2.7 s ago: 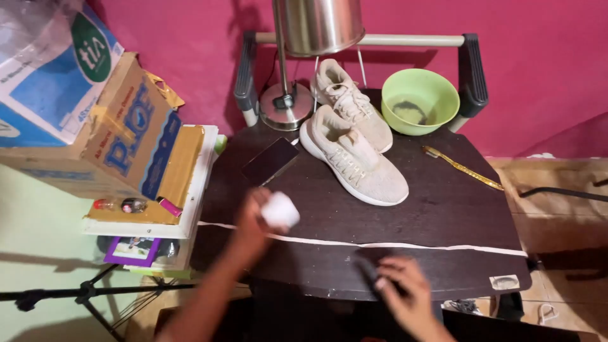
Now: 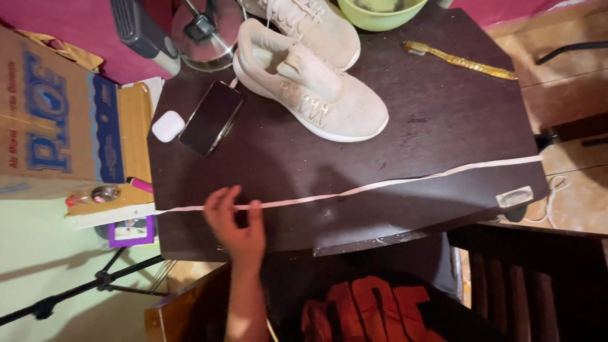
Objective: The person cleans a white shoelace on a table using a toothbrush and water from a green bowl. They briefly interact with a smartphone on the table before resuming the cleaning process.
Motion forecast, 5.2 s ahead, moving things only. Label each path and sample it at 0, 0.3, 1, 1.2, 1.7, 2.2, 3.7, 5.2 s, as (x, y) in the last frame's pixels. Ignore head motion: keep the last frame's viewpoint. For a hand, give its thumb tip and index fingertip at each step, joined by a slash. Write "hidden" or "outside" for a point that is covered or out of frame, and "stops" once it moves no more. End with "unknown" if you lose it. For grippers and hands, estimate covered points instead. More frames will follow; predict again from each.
yellow toothbrush: (460, 61) (460, 61) (460, 61) (444, 62) outside (443, 46) (389, 209) (389, 204)
white shoelace: (344, 194) (344, 194) (306, 198) (300, 200) (300, 204) (298, 204) (296, 218) (293, 221)
left hand: (258, 200)/(239, 187) (339, 198)/(335, 180) (309, 223)/(296, 195) (312, 223)/(303, 199) (315, 225)/(311, 206) (311, 223)/(317, 203) (358, 225)/(354, 200) (357, 228)/(350, 212)

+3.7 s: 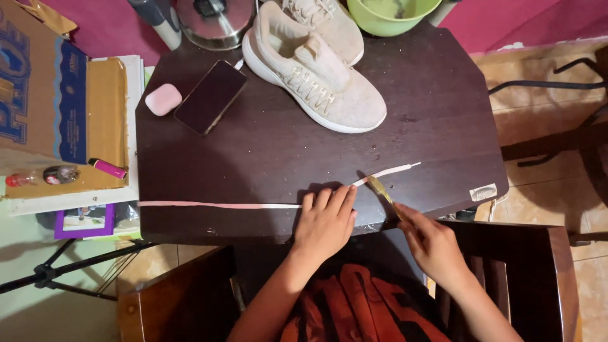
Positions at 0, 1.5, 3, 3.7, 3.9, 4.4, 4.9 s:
yellow toothbrush: (386, 196) (385, 193) (385, 194) (376, 199) (383, 188) (406, 148) (400, 171)
white shoelace: (290, 206) (283, 209) (277, 207) (276, 208) (275, 206) (279, 195) (279, 195)
left hand: (355, 212)/(353, 187) (355, 213)/(349, 199) (354, 216)/(349, 201) (354, 215)/(354, 199) (355, 215)/(355, 199) (298, 167)/(299, 152) (222, 112)/(193, 94)
right hand: (403, 227)/(396, 205) (412, 222)/(398, 202) (401, 228)/(391, 214) (394, 227)/(384, 214) (399, 220)/(389, 205) (410, 178)/(408, 155) (382, 184)/(394, 164)

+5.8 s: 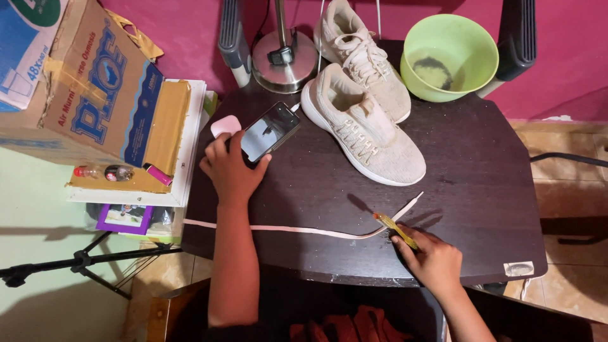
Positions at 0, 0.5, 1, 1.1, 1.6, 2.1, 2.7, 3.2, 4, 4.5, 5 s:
left hand: (268, 157)/(243, 135) (269, 157)/(255, 138) (268, 155)/(252, 131) (267, 156)/(255, 132) (267, 157)/(263, 130) (268, 158)/(257, 126) (272, 157)/(262, 125) (276, 156)/(271, 128) (273, 156)/(253, 120) (273, 156)/(256, 120) (273, 155)/(263, 121)

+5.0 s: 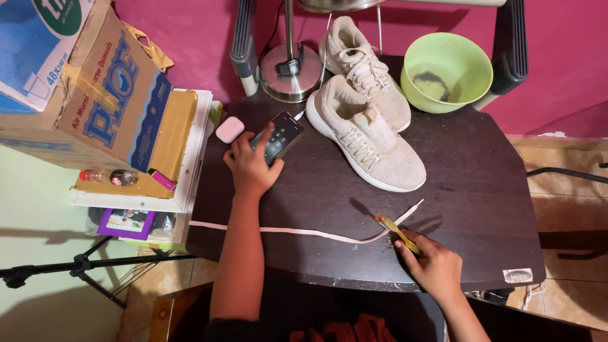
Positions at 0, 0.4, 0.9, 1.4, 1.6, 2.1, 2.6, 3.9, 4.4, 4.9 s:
yellow toothbrush: (400, 235) (401, 234) (400, 233) (411, 224) (405, 239) (380, 247) (432, 225) (393, 241) (404, 207) (399, 205)
left hand: (277, 161)/(270, 128) (282, 159)/(261, 127) (284, 160)/(262, 126) (317, 200)/(314, 196) (352, 249)/(355, 235) (369, 262)/(361, 234) (369, 264)/(363, 235) (366, 265)/(363, 239) (356, 256)/(358, 228) (291, 152)/(276, 116)
right hand: (399, 245)/(404, 232) (400, 246)/(404, 231) (399, 245)/(404, 232) (415, 248)/(417, 232) (419, 270)/(418, 240) (413, 279)/(400, 257) (440, 259)/(432, 243) (415, 273)/(405, 259) (418, 240)/(412, 223) (415, 235)/(408, 221)

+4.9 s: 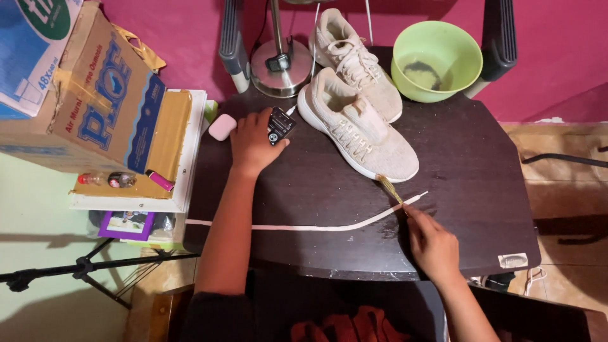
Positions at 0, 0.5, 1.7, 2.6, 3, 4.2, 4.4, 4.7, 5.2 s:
yellow toothbrush: (393, 194) (394, 193) (396, 191) (406, 213) (416, 223) (408, 216) (396, 219) (413, 214) (404, 217)
left hand: (285, 146)/(268, 110) (285, 140)/(269, 110) (269, 157)/(247, 131) (364, 245)/(357, 223) (363, 245)/(361, 229) (369, 254)/(362, 226) (369, 253)/(361, 227) (367, 254)/(361, 226) (364, 256)/(363, 230)
right hand: (411, 223)/(403, 210) (411, 225)/(406, 208) (414, 226)/(408, 207) (419, 242)/(414, 230) (429, 257)/(424, 244) (423, 245)/(421, 238) (413, 247)/(408, 238) (426, 249)/(421, 239) (423, 241)/(422, 239)

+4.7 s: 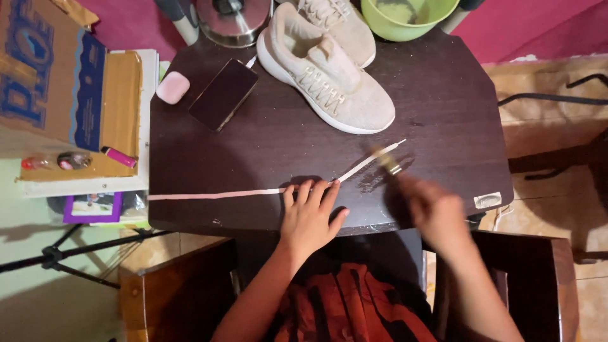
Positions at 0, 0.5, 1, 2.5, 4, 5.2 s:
yellow toothbrush: (390, 165) (381, 170) (391, 165) (402, 168) (383, 169) (371, 169)
left hand: (345, 210)/(337, 184) (342, 213)/(339, 187) (345, 212)/(342, 185) (345, 216)/(340, 189) (351, 210)/(348, 185) (352, 210)/(351, 186)
right hand: (404, 199)/(398, 190) (401, 192)/(399, 190) (406, 199)/(401, 192) (411, 197)/(406, 188) (404, 170)/(402, 167) (396, 164)/(392, 162)

